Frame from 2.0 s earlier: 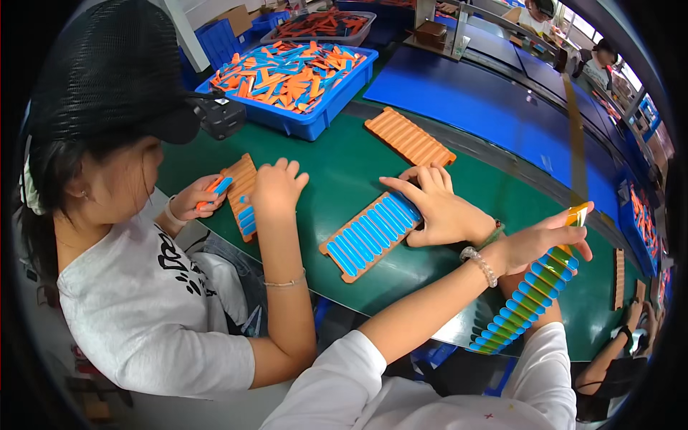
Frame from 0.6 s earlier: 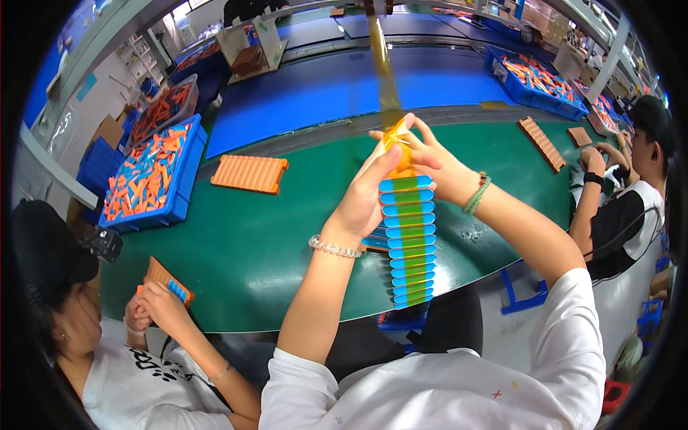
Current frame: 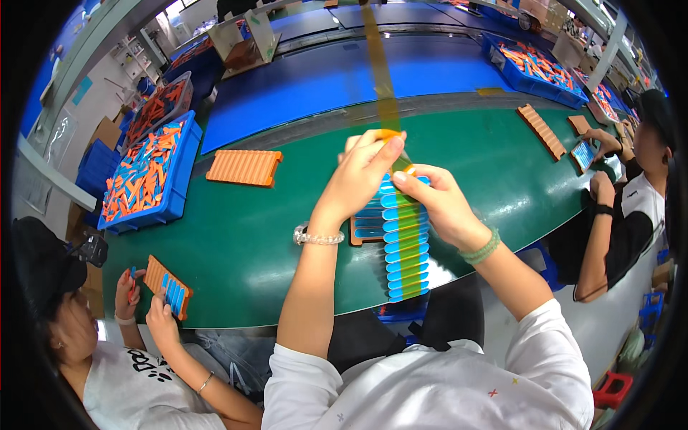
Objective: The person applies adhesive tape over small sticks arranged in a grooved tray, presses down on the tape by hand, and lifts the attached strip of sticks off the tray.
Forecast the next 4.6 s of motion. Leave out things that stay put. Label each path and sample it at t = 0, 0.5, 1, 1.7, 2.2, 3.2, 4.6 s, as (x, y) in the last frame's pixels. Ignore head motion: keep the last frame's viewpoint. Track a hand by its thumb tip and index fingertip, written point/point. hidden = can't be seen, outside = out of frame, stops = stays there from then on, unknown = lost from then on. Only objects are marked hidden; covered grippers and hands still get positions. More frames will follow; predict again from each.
yellow tape strip with blue sticks: (406, 234) (438, 283) (430, 306) (438, 297) (440, 295) (433, 247) (436, 233)
orange grooved tray: (367, 224) (386, 194) (425, 217) (431, 229) (432, 230) (429, 231) (297, 220)
left hand: (399, 143)/(400, 131) (379, 151)/(354, 133) (409, 158)/(391, 145) (428, 192)/(404, 134) (430, 192)/(406, 134) (427, 183)/(408, 144) (414, 180)/(402, 156)
right hand: (398, 173)/(387, 183) (436, 268)/(426, 266) (429, 292)/(418, 291) (435, 292)/(441, 272) (437, 292)/(438, 272) (446, 272)/(440, 264) (456, 182)/(454, 181)

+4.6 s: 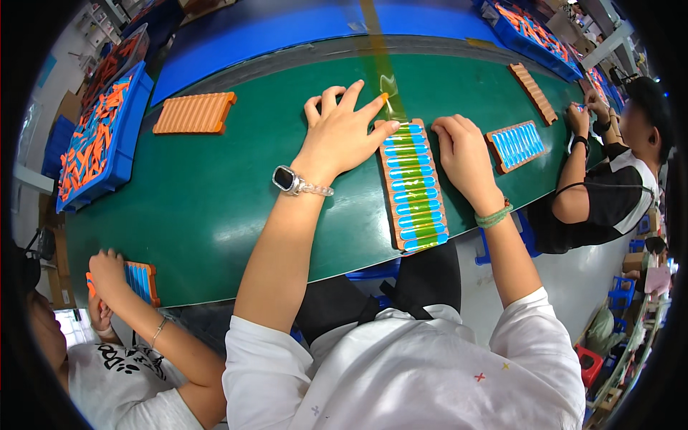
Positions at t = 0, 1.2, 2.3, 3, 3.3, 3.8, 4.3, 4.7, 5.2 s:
yellow tape strip with blue sticks: (414, 188) (401, 175) (413, 178) (409, 181) (419, 177) (441, 217) (448, 281) (441, 281) (439, 277)
orange grooved tray: (516, 146) (516, 146) (437, 150) (363, 166) (354, 157) (404, 166) (425, 180) stops
left hand: (389, 126)/(376, 99) (392, 98)/(386, 60) (406, 107)/(400, 78) (362, 73)/(363, 86) (315, 92)/(293, 103) (384, 105)/(377, 94) (413, 190)/(405, 111) (406, 196)/(403, 120) (413, 147)/(403, 109)
right hand: (439, 132)/(436, 130) (371, 125)/(352, 128) (457, 208)/(474, 144) (406, 101)/(398, 113) (420, 90)/(412, 105) (441, 184)/(431, 186) (449, 264)/(445, 264) (438, 264)/(438, 269) (437, 261)/(434, 271)

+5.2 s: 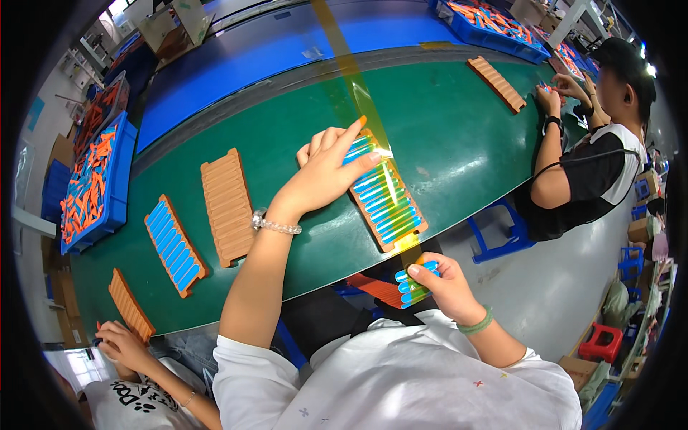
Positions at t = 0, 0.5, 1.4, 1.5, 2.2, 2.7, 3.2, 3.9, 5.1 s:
yellow tape strip with blue sticks: (414, 284) (417, 275) (415, 268) (415, 269) (395, 216) (386, 204) (395, 209) (400, 227) (377, 189)
orange grooved tray: (382, 191) (392, 200) (387, 203) (387, 203) (387, 205) (384, 208) (384, 208) (384, 208) (404, 181)
left hand: (370, 162)/(359, 127) (384, 179)/(357, 117) (380, 176)/(349, 116) (380, 177)/(349, 118) (378, 152)/(357, 117) (369, 158)/(353, 128) (342, 156)/(347, 128) (343, 163)/(346, 136) (343, 125)/(341, 96)
right hand: (409, 268)/(409, 278) (416, 264)/(420, 249) (414, 257)/(408, 245) (413, 257)/(409, 245) (410, 265)/(414, 251) (397, 216)/(400, 214) (372, 162)/(375, 161) (357, 168)/(356, 166) (399, 155)/(400, 150)

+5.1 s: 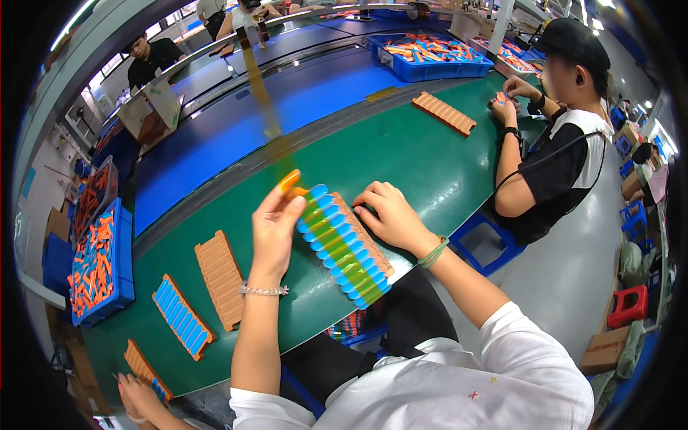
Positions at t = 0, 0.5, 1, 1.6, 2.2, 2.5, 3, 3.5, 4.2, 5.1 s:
yellow tape strip with blue sticks: (342, 247) (325, 257) (352, 250) (368, 238) (344, 234) (349, 229) (355, 232) (357, 243) (344, 246) (338, 254)
orange grooved tray: (221, 279) (221, 279) (221, 279) (221, 279) (234, 276) (204, 256) (171, 239) stops
orange grooved tray: (360, 236) (336, 210) (387, 130) hidden hidden hidden hidden (425, 117) stops
left hand: (301, 200)/(296, 173) (289, 198)/(289, 172) (341, 200)/(335, 178) (346, 188)/(346, 173) (297, 173)/(302, 142) (300, 162)/(305, 129) (323, 171)/(325, 139) (335, 186)/(333, 158) (325, 189)/(319, 160) (318, 192)/(317, 162)
right hand: (360, 211)/(360, 206) (334, 265)/(318, 237) (408, 147)/(384, 131) (408, 113)/(396, 105) (285, 269)/(249, 250) (264, 260)/(221, 238) (225, 294)/(198, 292) (227, 307)/(208, 317) (197, 289)/(191, 285) (197, 275)/(171, 274)

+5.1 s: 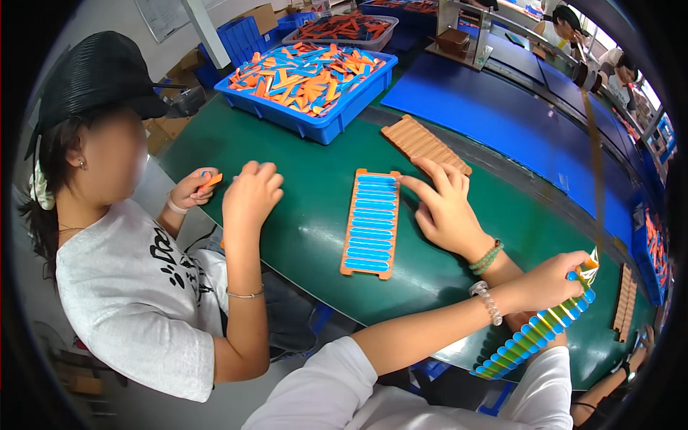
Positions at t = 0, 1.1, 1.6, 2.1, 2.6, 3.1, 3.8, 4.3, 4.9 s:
yellow tape strip with blue sticks: (533, 335) (539, 332) (528, 332) (549, 340) (547, 337) (531, 335) (464, 388) stops
orange grooved tray: (372, 224) (371, 224) (376, 233) (463, 260) (515, 276) (527, 293) (521, 315) stops
left hand: (578, 291)/(592, 270) (584, 282)/(594, 262) (581, 275)/(590, 251) (603, 295)/(614, 272) (593, 283)/(602, 271) (558, 234)/(542, 232) (539, 285)/(538, 261) (494, 332)/(528, 286) (539, 267)/(541, 232)
right hand: (421, 208)/(404, 181) (389, 226)/(351, 223) (382, 239)/(357, 236) (467, 267)/(442, 263) (536, 306)/(536, 290) (565, 288)/(550, 291) (475, 378)/(468, 375) stops

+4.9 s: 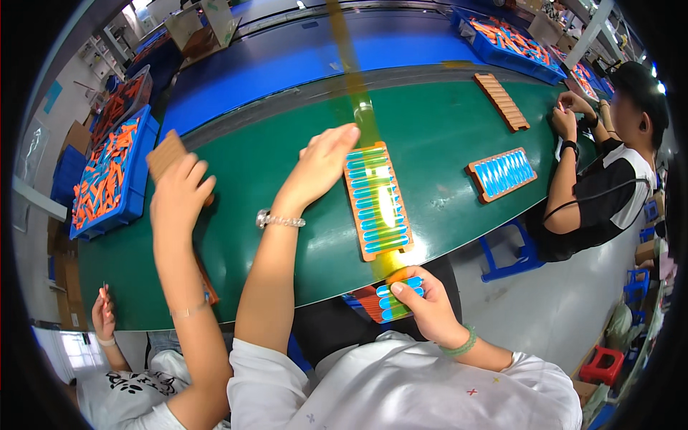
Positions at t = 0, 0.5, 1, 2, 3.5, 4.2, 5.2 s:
yellow tape strip with blue sticks: (396, 301) (393, 277) (393, 276) (388, 252) (381, 221) (390, 213) (368, 197)
orange grooved tray: (377, 201) (378, 202) (378, 203) (376, 204) (375, 203) (375, 203) (212, 154)
left hand: (362, 149)/(345, 120) (381, 161)/(348, 99) (381, 160)/(350, 99) (381, 158)/(349, 97) (374, 138)/(357, 106) (367, 149)/(357, 123) (333, 102)/(337, 52)
right hand: (391, 288)/(387, 282) (389, 266)/(388, 251) (390, 264)/(387, 247) (392, 268)/(395, 244) (379, 198)/(380, 196) (401, 143)/(402, 143) (258, 123)/(267, 128)

